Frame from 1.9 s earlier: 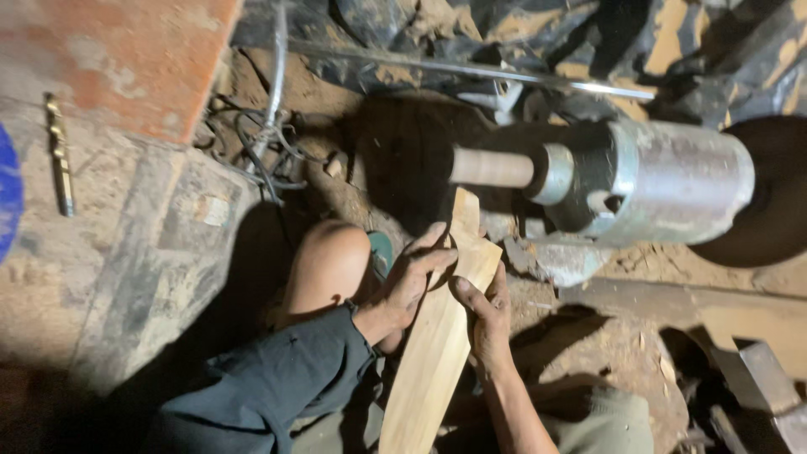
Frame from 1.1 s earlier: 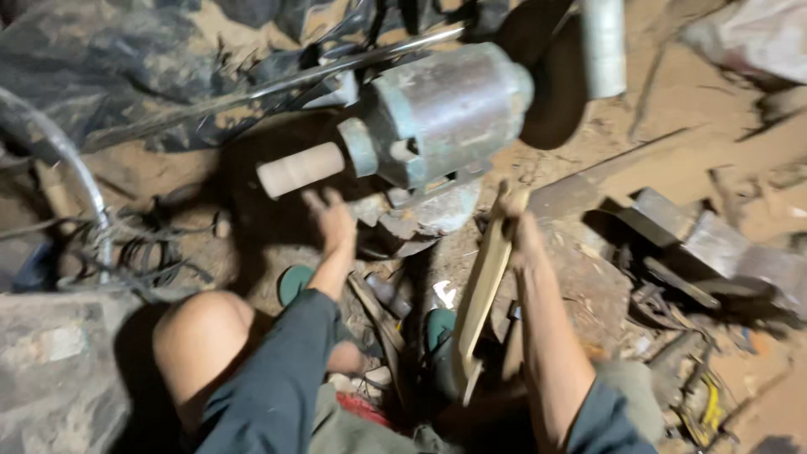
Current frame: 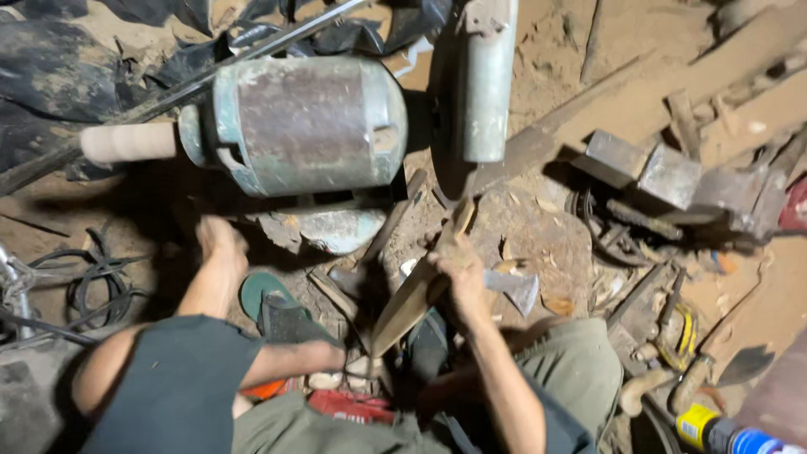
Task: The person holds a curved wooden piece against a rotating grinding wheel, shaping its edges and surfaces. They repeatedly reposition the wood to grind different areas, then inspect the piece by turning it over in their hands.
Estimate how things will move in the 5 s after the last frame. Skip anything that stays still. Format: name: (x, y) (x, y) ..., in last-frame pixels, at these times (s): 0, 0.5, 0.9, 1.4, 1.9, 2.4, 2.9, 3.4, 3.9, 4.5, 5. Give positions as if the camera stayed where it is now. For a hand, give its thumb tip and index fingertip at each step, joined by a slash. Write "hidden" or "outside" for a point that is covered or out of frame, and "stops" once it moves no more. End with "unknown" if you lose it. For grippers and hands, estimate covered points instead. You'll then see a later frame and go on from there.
curved wooden piece: (419, 290) (452, 289) (459, 278) (452, 274) (447, 281) (455, 297) (457, 288) (450, 293) (445, 298) (444, 343) (412, 351)
bench grinder motor with sanding drum and wheel: (309, 126) (331, 136) stops
left hand: (200, 213)/(220, 227) (460, 322)/(445, 266) (457, 308)/(439, 290) (458, 305)/(447, 252) (459, 314)/(446, 261) (461, 337)/(430, 277) (465, 321)/(441, 287) (461, 319)/(431, 269) (458, 338)/(426, 296) (443, 371)/(421, 321) (405, 370)/(390, 342)
right hand: (440, 261)/(449, 230) (454, 248)/(460, 223) (454, 234)/(469, 203) (446, 236)/(455, 211) (445, 249)/(450, 228) (462, 269)/(450, 249) (456, 251)/(457, 237) (449, 254)/(455, 220) (446, 273)/(450, 254) (468, 315)/(448, 276) (427, 321)/(407, 286)

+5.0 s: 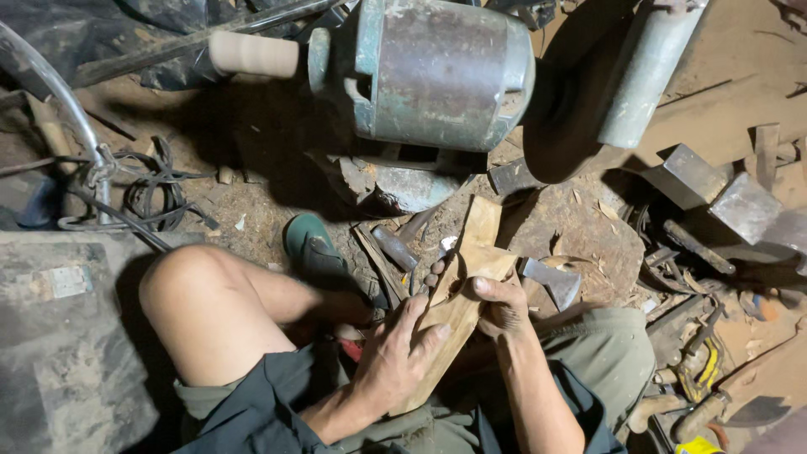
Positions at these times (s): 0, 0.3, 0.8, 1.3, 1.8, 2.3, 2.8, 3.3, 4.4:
curved wooden piece: (451, 313) (443, 310) (462, 305) (485, 279) (486, 279) (337, 289) (299, 115) (306, 166) (327, 286)
bench grinder motor with sanding drum and wheel: (436, 76) (436, 76) (436, 76) (436, 76) (436, 76) (436, 76) (469, 97) (474, 70) (425, 65)
left hand: (442, 330)/(427, 302) (432, 309)/(415, 283) (458, 280)/(437, 271) (480, 241)/(484, 228) (478, 254)/(475, 241) (322, 264)/(314, 251) (294, 113)/(288, 114) (306, 155)/(296, 152) (309, 203)/(302, 160)
right hand: (477, 286)/(458, 249) (462, 270)/(448, 243) (481, 257)/(480, 243) (510, 234)/(518, 207) (505, 249)/(518, 218) (458, 233)/(470, 219) (480, 189)/(497, 183) (493, 131)/(500, 126) (317, 214)/(320, 181)

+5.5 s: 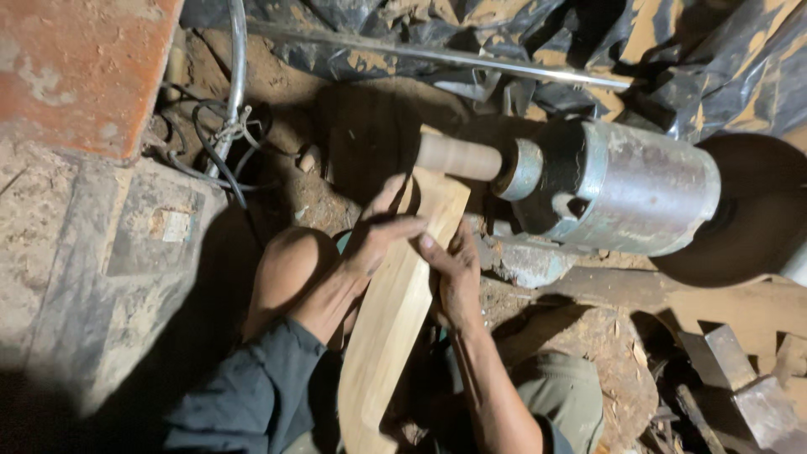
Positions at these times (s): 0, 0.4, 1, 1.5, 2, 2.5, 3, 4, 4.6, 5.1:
curved wooden piece: (396, 296) (392, 318) (400, 305) (401, 300) (400, 330) (406, 313) (410, 314) (409, 322) (424, 284) (430, 288)
left hand: (421, 224)/(424, 175) (420, 242)/(425, 197) (434, 229)/(431, 177) (435, 229)/(440, 195) (430, 260)/(432, 216) (431, 245)/(429, 195) (435, 249)/(430, 200) (430, 239)/(421, 193) (429, 197)/(432, 176) (436, 210)/(411, 161)
right hand: (424, 237)/(436, 202) (421, 257)/(434, 219) (432, 243)/(444, 205) (431, 240)/(441, 207) (430, 272)/(439, 235) (430, 259)/(443, 221) (436, 262)/(445, 225) (422, 279)/(431, 242) (430, 235)/(439, 201) (431, 240)/(441, 202)

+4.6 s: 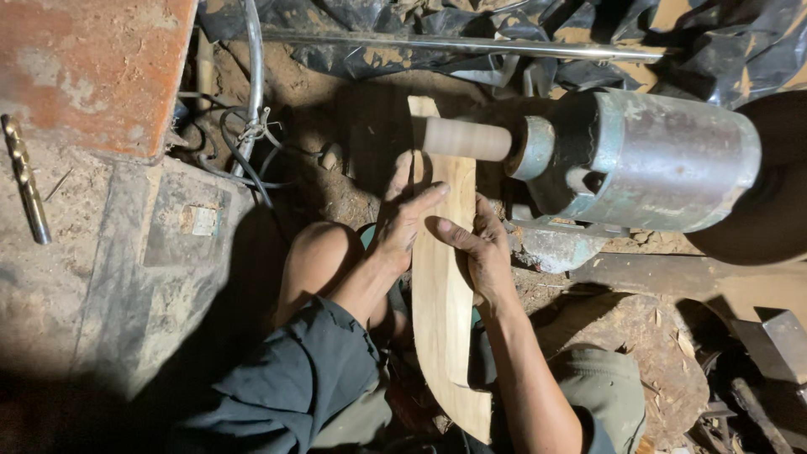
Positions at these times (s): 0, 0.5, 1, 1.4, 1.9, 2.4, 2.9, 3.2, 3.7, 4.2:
curved wooden piece: (441, 275) (446, 278) (452, 280) (454, 277) (451, 280) (455, 276) (451, 285) (449, 295) (450, 275) (440, 289)
left hand: (443, 186)/(447, 166) (448, 199)/(423, 151) (455, 205)/(434, 157) (452, 201)/(424, 156) (440, 201)/(414, 160) (439, 193)/(423, 155) (433, 202)/(429, 171) (430, 216)/(402, 176) (437, 184)/(437, 167) (424, 216)/(396, 179)
right hand: (444, 225)/(453, 190) (445, 229)/(455, 191) (449, 235)/(459, 196) (451, 229)/(457, 191) (444, 224)/(455, 187) (447, 218)/(456, 182) (442, 224)/(454, 184) (435, 240)/(448, 196) (440, 214)/(444, 177) (429, 237)/(439, 198)

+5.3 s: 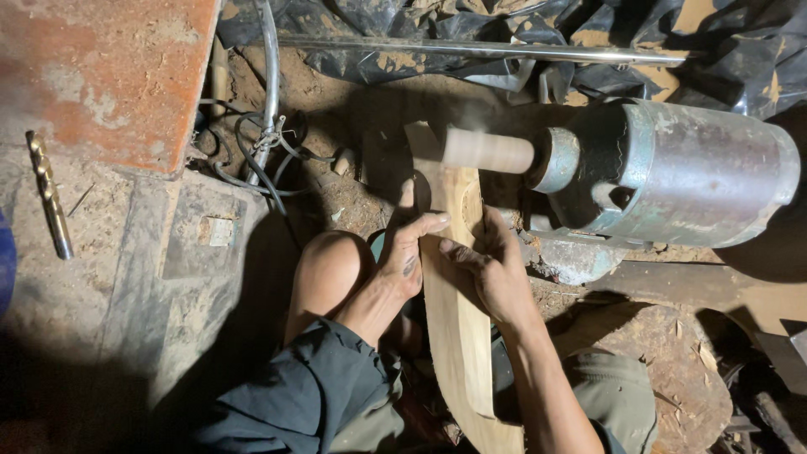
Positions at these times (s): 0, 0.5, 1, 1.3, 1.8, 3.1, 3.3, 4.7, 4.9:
curved wooden piece: (455, 298) (451, 300) (448, 300) (431, 269) (437, 256) (454, 200) (455, 196) (454, 236) (455, 221)
left hand: (439, 219)/(409, 182) (437, 221)/(418, 184) (425, 216)/(434, 201) (382, 204)/(403, 183) (417, 202)/(413, 173) (434, 161)/(435, 141) (435, 160)/(435, 139) (432, 180)/(438, 160) (431, 166)/(431, 152)
right hand: (445, 247)/(456, 207) (443, 250)/(453, 210) (438, 262)/(446, 218) (434, 276)/(435, 246) (427, 275)/(449, 218) (444, 221)/(452, 172) (443, 214)/(451, 169) (438, 233)/(463, 193) (437, 218)/(459, 175)

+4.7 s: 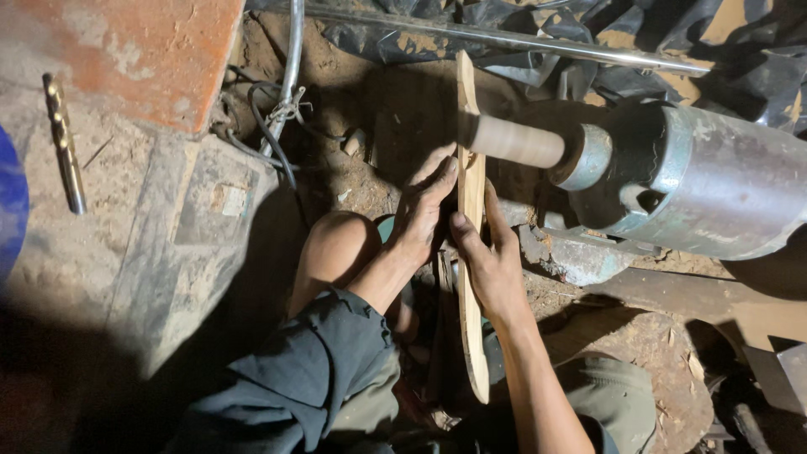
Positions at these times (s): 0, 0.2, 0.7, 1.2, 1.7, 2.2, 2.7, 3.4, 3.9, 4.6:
curved wooden piece: (470, 227) (472, 213) (471, 249) (450, 245) (430, 213) (385, 191) (460, 162) (469, 103) (463, 100) (476, 119)
left hand: (454, 168)/(459, 150) (453, 155)/(451, 141) (456, 179)/(469, 165) (430, 207)/(438, 182) (406, 196)/(408, 182) (473, 243)/(472, 237) (445, 198)/(466, 196) (455, 154)/(472, 163) (446, 150)/(463, 154) (443, 184)/(472, 193)
right hand: (459, 223)/(483, 185) (457, 208)/(481, 166) (454, 238)/(487, 196) (422, 275)/(480, 215) (465, 284)/(512, 216) (462, 285)/(461, 252) (483, 232)/(462, 216) (493, 169)/(464, 157) (486, 162)/(461, 161) (488, 197)/(471, 181)

